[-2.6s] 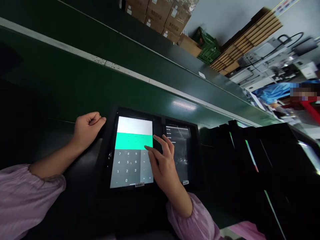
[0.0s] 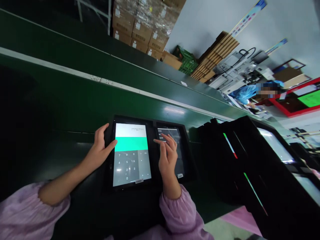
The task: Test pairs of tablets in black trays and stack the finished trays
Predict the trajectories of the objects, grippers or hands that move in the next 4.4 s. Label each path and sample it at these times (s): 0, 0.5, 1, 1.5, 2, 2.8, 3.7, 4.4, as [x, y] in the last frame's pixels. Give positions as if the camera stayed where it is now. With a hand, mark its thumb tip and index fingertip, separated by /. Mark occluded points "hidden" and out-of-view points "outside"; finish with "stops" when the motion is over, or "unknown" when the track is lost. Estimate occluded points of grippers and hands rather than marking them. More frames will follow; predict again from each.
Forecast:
left hand: [114, 136]/[107, 123] [111, 140]/[108, 126] [112, 136]/[102, 126] [110, 134]/[101, 124] [110, 137]/[102, 125] [114, 132]/[104, 121] [109, 130]/[102, 120] [111, 137]/[101, 122]
right hand: [164, 143]/[155, 140] [175, 140]/[168, 136] [186, 146]/[177, 143] [180, 153]/[170, 150] [168, 159]/[160, 156] [187, 139]/[178, 139] [177, 140]/[170, 138] [172, 144]/[166, 146]

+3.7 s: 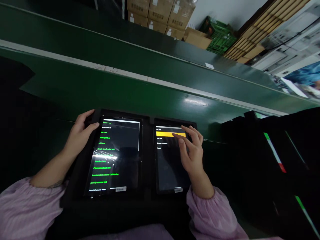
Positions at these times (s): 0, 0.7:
left hand: [99, 123]/[95, 111] [100, 130]/[93, 113]
right hand: [180, 139]/[172, 136] [173, 144]/[165, 144]

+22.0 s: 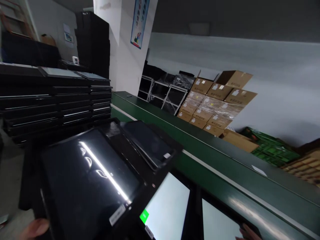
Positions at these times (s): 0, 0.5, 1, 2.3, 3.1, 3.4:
black foam tray holding two tablets: hidden [199, 216] [207, 237] [200, 231] [183, 230] [188, 229]

